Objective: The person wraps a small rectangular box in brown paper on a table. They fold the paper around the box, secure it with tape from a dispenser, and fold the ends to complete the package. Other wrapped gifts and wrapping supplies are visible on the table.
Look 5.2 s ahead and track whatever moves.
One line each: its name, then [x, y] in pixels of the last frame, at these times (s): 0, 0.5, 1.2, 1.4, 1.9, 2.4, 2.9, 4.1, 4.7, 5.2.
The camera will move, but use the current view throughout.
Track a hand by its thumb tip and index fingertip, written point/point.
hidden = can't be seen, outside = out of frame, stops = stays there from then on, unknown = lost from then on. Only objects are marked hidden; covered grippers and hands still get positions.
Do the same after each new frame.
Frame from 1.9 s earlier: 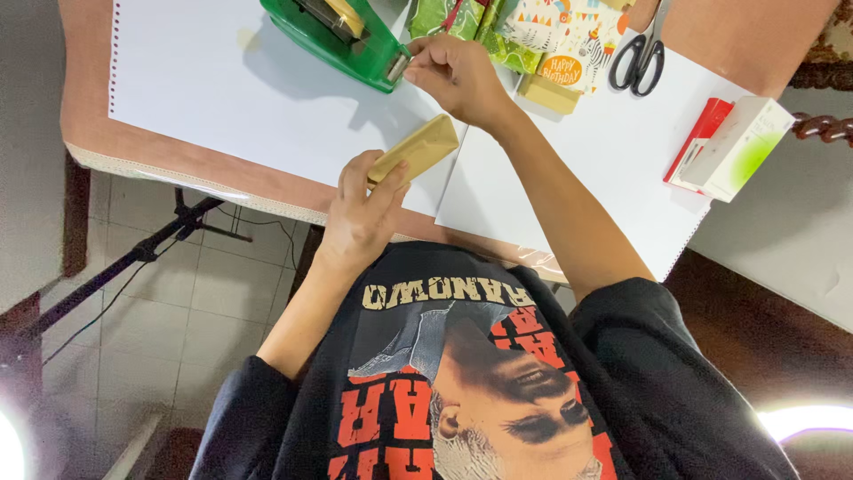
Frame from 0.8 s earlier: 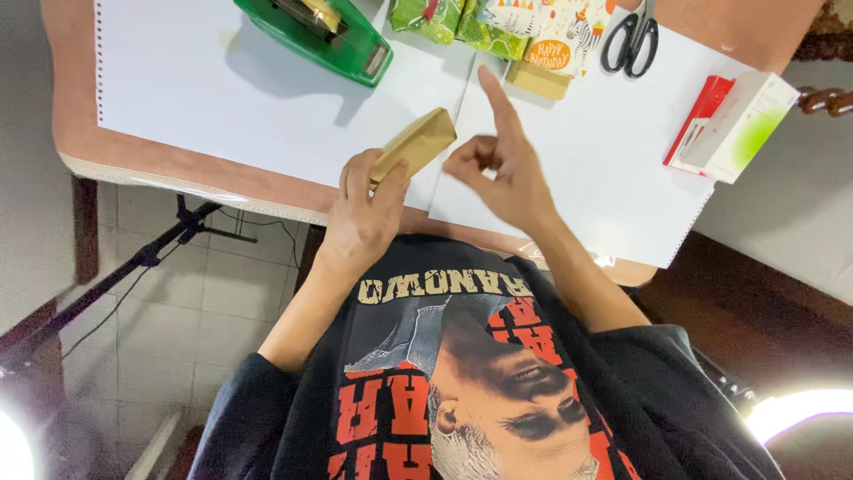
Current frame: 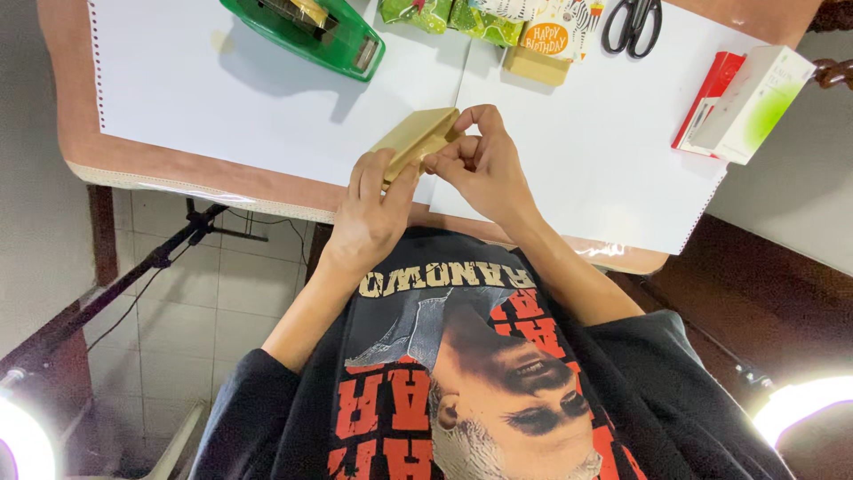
box wrapped in plain brown paper: [413, 140] [414, 141] [413, 143] [414, 145] [417, 140] [417, 120] [500, 109] [497, 127] [492, 135] [494, 134]
left hand: [410, 184]/[409, 158] [410, 188]/[409, 162] [405, 199]/[414, 166] [408, 201]/[417, 168] [403, 183]/[405, 153] [402, 161]/[395, 119] [485, 134]/[466, 81] [480, 111]/[474, 66] [454, 133]/[445, 98] [468, 141]/[461, 102]
right hand: [432, 158]/[457, 131] [428, 153]/[457, 135] [430, 153]/[465, 138] [433, 157]/[468, 135] [415, 156]/[453, 148] [422, 167]/[468, 97] [485, 168]/[507, 132] [525, 123]/[548, 94] [514, 155]/[536, 132] [510, 157]/[535, 129]

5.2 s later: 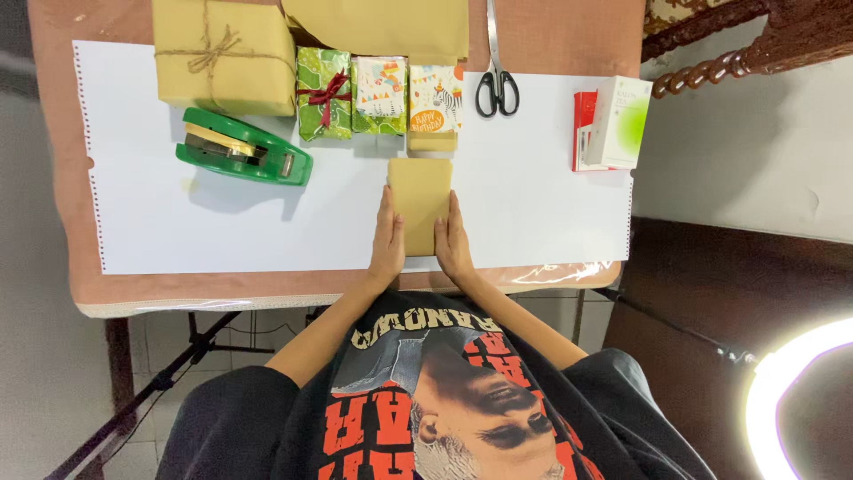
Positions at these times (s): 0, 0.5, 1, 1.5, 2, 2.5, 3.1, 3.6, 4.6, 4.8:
box wrapped in plain brown paper: [420, 205] [427, 199] [391, 145] outside outside outside outside outside stops
left hand: [399, 217]/[386, 188] [405, 214]/[387, 181] [357, 166]/[333, 124] outside outside outside outside outside outside outside
right hand: [439, 219]/[453, 192] [446, 219]/[463, 186] [419, 180]/[440, 129] outside outside outside outside outside outside outside

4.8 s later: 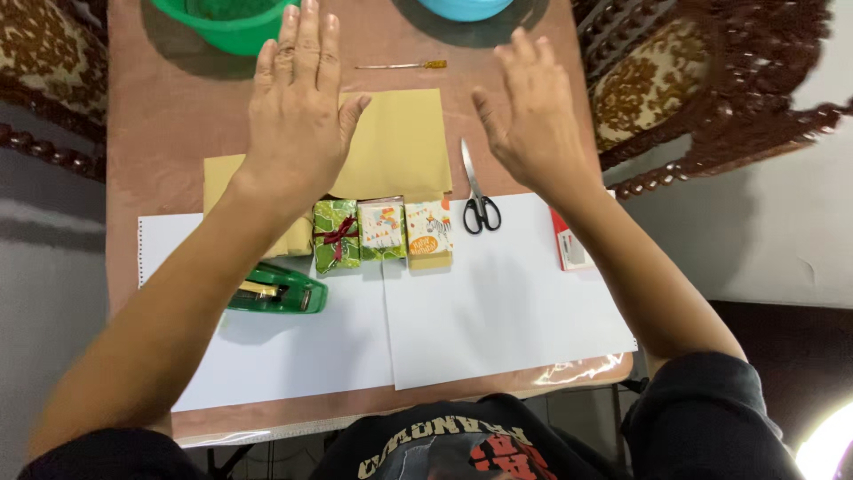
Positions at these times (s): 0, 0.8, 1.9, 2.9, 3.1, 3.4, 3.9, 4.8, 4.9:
brown paper sheet: [391, 144] [377, 153] [372, 105] [482, 275] [475, 348] [452, 365] [437, 358] stops
brown paper sheet: hidden hidden [401, 131] [422, 153] stops
left hand: [367, 97]/[328, 18] [327, 192]/[318, 161] [363, 132]/[347, 98] [360, 244]/[354, 257] [387, 317]/[384, 306] [374, 336]/[372, 326] [370, 328]/[360, 315] [360, 348]/[352, 333] [360, 345]/[352, 332]
right hand: [481, 101]/[506, 54] [455, 197]/[446, 159] [462, 97]/[454, 94] [651, 216]/[643, 209] [580, 268]/[572, 266] [529, 301]/[526, 295] [508, 301]/[513, 297] [503, 336]/[514, 326] [504, 333]/[514, 326]

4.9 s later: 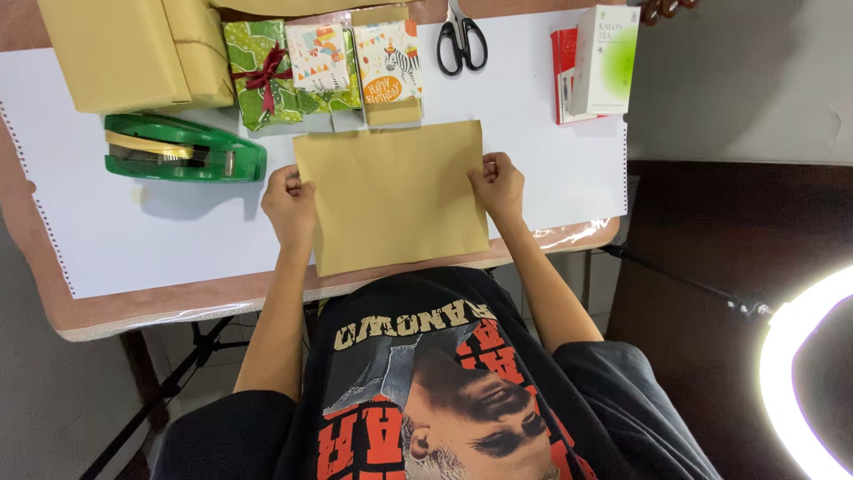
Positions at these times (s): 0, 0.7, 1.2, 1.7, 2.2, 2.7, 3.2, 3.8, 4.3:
brown paper sheet: [395, 197] [410, 190] stops
white and green tea box: [606, 60] [606, 60] [606, 60] [606, 60] [606, 60] [592, 49] [580, 67] [429, 170] [393, 210]
left hand: [311, 184]/[300, 169] [259, 47]/outside outside outside outside [603, 63]/[581, 47] [597, 82]/[570, 59] [421, 201]/[401, 177] [379, 236]/[368, 217]
right hand: [472, 170]/[484, 163] [598, 64]/outside outside outside [740, 14]/outside [626, 66]/[633, 62] [604, 87]/[616, 83] [440, 197]/[456, 167] [402, 232]/[413, 205]

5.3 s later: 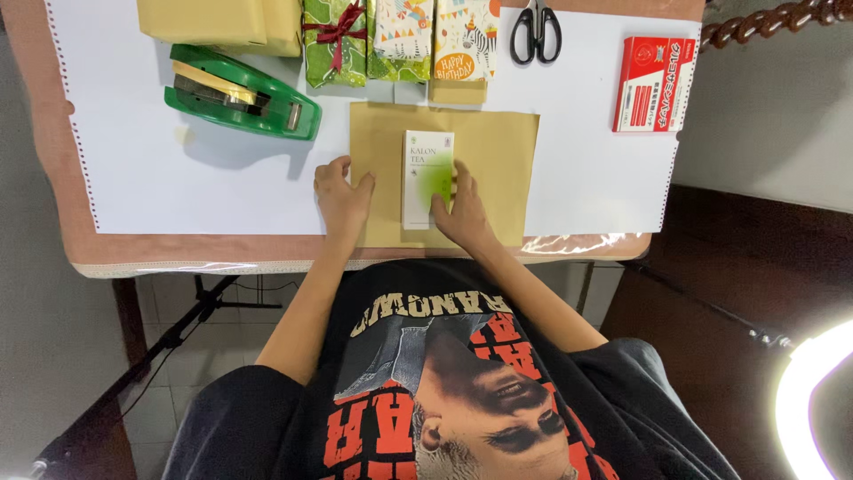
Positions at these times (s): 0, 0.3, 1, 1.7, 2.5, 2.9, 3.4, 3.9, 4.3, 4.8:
brown paper sheet: [440, 177] [441, 179] [456, 182] [461, 181] [468, 185] [471, 183] [470, 183] [450, 179] stops
left hand: [372, 176]/[348, 160] [373, 175]/[347, 163] [384, 172]/[379, 157] [396, 174]/[391, 155] [402, 177]/[395, 155] [410, 180]/[402, 150] [424, 181]/[408, 152] [391, 183]/[380, 147] [420, 202]/[406, 170] [431, 202]/[415, 170]
right hand: [435, 196]/[460, 161] [410, 184]/[454, 127] [409, 185]/[454, 130] [423, 180]/[452, 156] [422, 187]/[451, 162] [423, 188]/[453, 161] [427, 186]/[453, 162] [429, 185]/[452, 161] [434, 184]/[453, 162] [442, 184]/[460, 165]

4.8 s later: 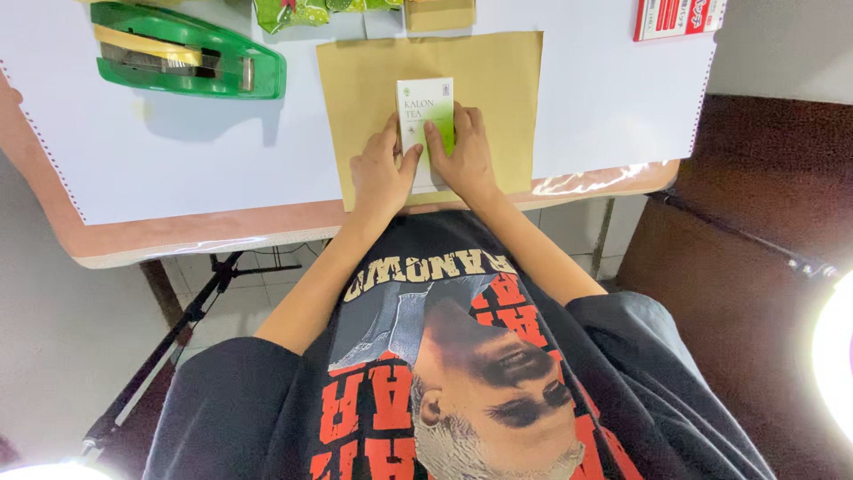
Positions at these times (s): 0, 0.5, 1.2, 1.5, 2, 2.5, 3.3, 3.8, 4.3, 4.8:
brown paper sheet: [432, 117] [432, 117] [432, 117] [432, 117] [432, 117] [432, 117] [467, 119] stops
white and green tea box: [426, 132] [428, 131] [427, 132] [428, 131] [428, 130] [428, 132] [433, 122] [440, 120] [444, 128] [445, 131]
left hand: [419, 149]/[397, 112] [421, 148]/[398, 114] [420, 149]/[398, 116] [420, 148]/[397, 115] [420, 146]/[397, 113] [371, 139]/[334, 111] [410, 123]/[397, 73] [425, 114]/[416, 79] [426, 137]/[418, 82] [429, 140]/[420, 84]
right hand: [429, 126]/[448, 102] [431, 127]/[450, 104] [431, 125]/[450, 100] [431, 125]/[450, 100] [432, 124]/[448, 100] [432, 123]/[448, 105] [429, 115]/[442, 104] [430, 116]/[443, 111] [498, 124]/[546, 97] [510, 127]/[543, 118]

